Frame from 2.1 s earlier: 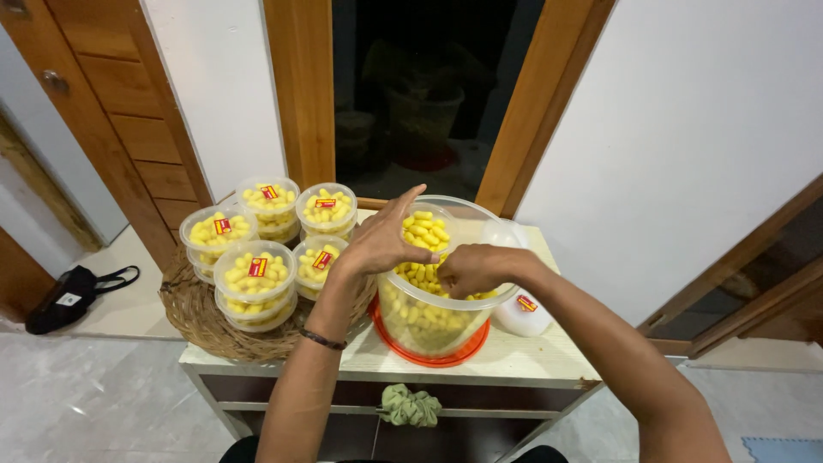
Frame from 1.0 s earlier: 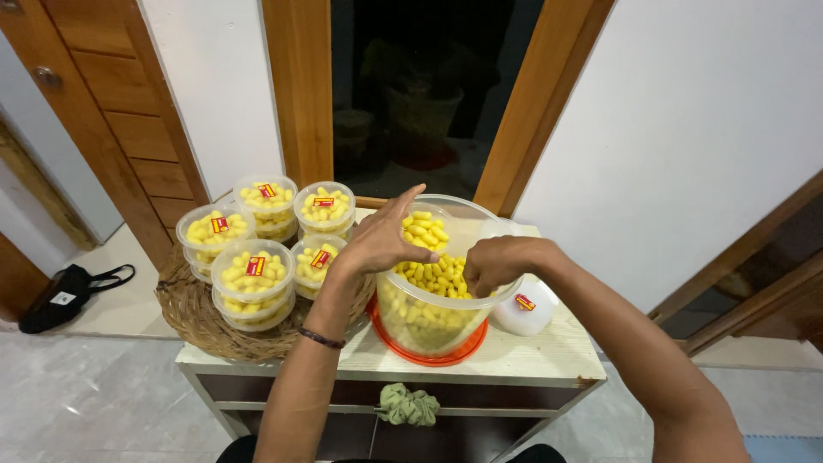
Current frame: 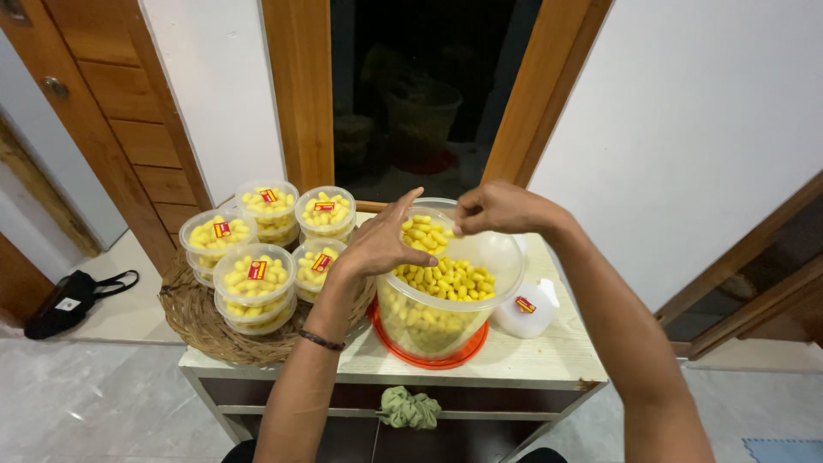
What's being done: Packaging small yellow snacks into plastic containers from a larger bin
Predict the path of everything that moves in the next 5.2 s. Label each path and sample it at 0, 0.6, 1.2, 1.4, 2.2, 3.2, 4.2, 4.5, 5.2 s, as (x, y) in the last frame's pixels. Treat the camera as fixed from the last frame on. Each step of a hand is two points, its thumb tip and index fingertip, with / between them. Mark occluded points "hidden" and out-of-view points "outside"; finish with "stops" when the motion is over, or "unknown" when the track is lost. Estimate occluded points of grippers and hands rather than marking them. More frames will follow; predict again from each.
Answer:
right hand: (457, 232)/(465, 234) (469, 221)/(479, 228) (475, 277)/(470, 271) (479, 252)/(477, 250) (457, 222)/(463, 223) (479, 254)/(478, 251) (460, 283)/(457, 280) (459, 295)/(457, 290) (443, 239)/(437, 229)

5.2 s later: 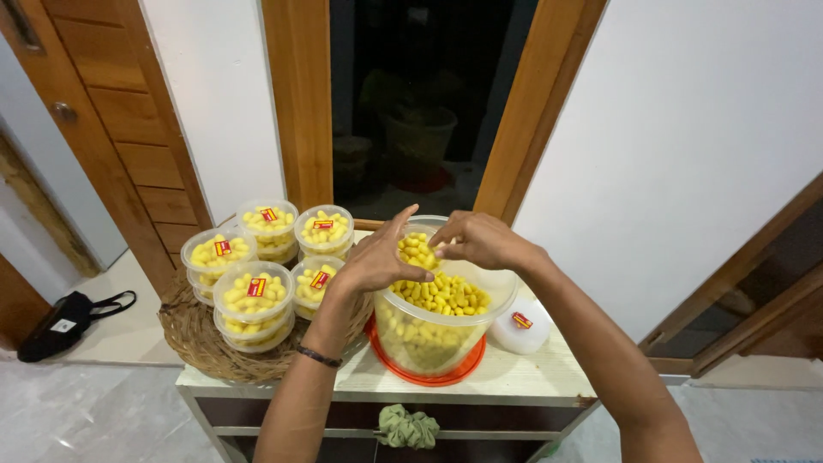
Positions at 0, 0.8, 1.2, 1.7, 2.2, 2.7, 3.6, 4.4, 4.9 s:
clear lid with red label: (521, 322) (521, 322) (521, 322) (521, 322) (522, 322) (519, 320) (518, 321) (512, 319) (473, 242)
right hand: (438, 255)/(433, 246) (480, 311)/(476, 298) (434, 245)/(438, 240) (522, 242)/(522, 229) (504, 340)/(514, 297) (504, 338)/(513, 298) (528, 304)/(534, 278) (512, 308)/(508, 291) (498, 263)/(488, 250)

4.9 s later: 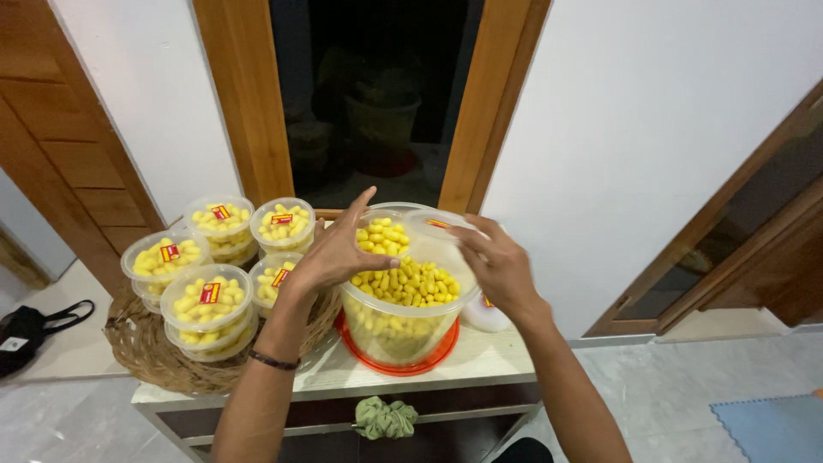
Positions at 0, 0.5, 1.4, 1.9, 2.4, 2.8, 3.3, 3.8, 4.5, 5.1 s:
small clear snack tub: (381, 239) (381, 240) (337, 235) (269, 269) (270, 268) (277, 260) (282, 268) (282, 270) stops
clear lid with red label: (437, 225) (385, 227) (336, 220) (269, 255) (270, 256) (277, 249) (282, 256) (282, 260) stops
left hand: (397, 271)/(374, 189) (399, 271)/(379, 195) (348, 282)/(339, 182) (284, 315)/(276, 219) (241, 309)/(219, 226) (225, 332)/(159, 279) (219, 322)/(206, 314) (212, 323)/(203, 317) (210, 325)/(198, 321) (208, 328)/(197, 323)
right hand: (464, 245)/(453, 232) (432, 244)/(400, 217) (361, 218)/(359, 186) (292, 255)/(295, 219) (288, 261)/(297, 225) (284, 263)/(312, 225) (283, 268)/(321, 237) (284, 274)/(314, 241) (281, 281)/(305, 247) (283, 276)/(304, 248)

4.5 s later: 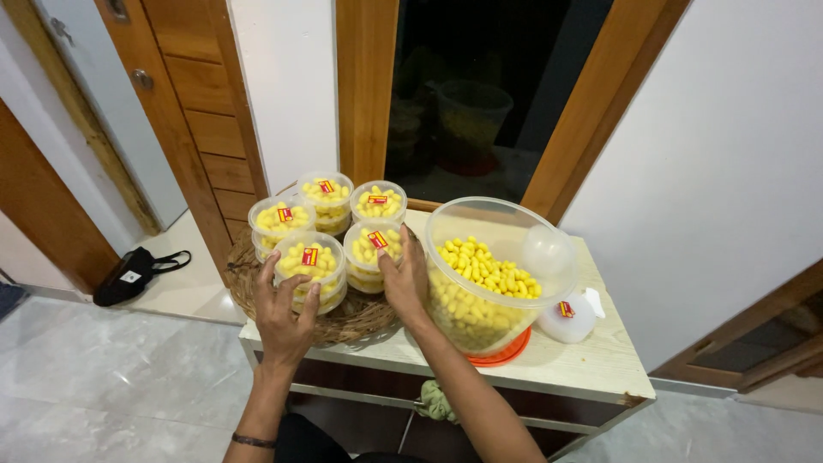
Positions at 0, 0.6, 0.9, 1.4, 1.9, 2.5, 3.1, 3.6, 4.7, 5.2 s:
left hand: (316, 284)/(307, 279) (315, 286)/(307, 280) (307, 286)/(301, 277) (250, 272)/(264, 258) (265, 267)/(280, 254) (267, 263)/(273, 255) (267, 265)/(274, 256) (302, 287)/(274, 262) (333, 292)/(316, 261) (334, 291)/(315, 261)
right hand: (378, 256)/(401, 229) (381, 252)/(400, 230) (378, 251)/(401, 228) (376, 280)/(408, 240) (333, 327)/(341, 296) (326, 321)/(333, 299) (326, 329)/(326, 307) (375, 306)/(380, 282) (369, 294)/(369, 276) (365, 301)/(362, 283)

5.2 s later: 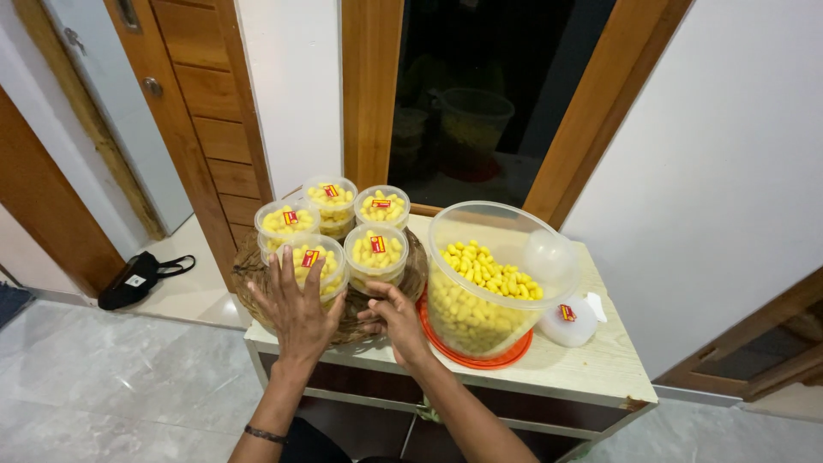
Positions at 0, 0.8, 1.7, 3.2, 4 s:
left hand: (340, 292)/(322, 261) (342, 292)/(322, 261) (217, 225)/(221, 211) (253, 216)/(251, 220) (318, 199)/(315, 183)
right hand: (371, 301)/(367, 284) (380, 283)/(380, 261) (402, 312)/(398, 297) (537, 261)/(535, 243) (532, 263)/(520, 259)

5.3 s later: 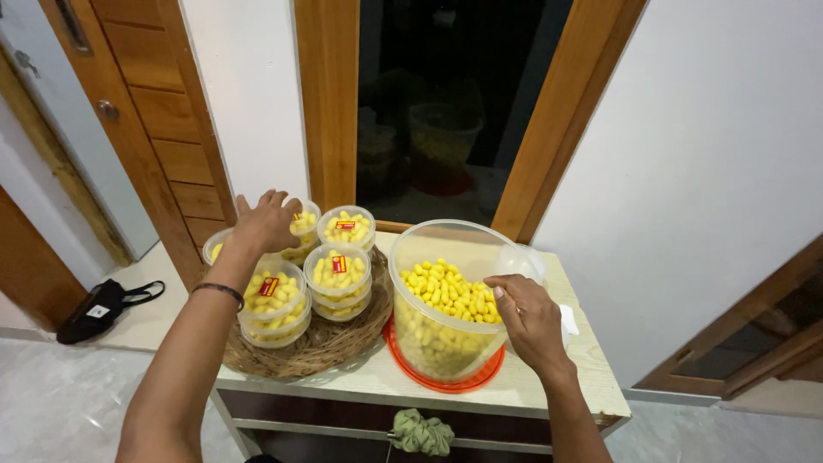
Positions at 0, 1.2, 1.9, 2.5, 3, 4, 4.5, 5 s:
left hand: (298, 241)/(298, 211) (303, 245)/(314, 202) (374, 239)/(360, 201) (375, 228)/(360, 202) (316, 253)/(332, 202) (292, 238)/(261, 190) (309, 337)/(214, 301) (308, 327)/(221, 303)

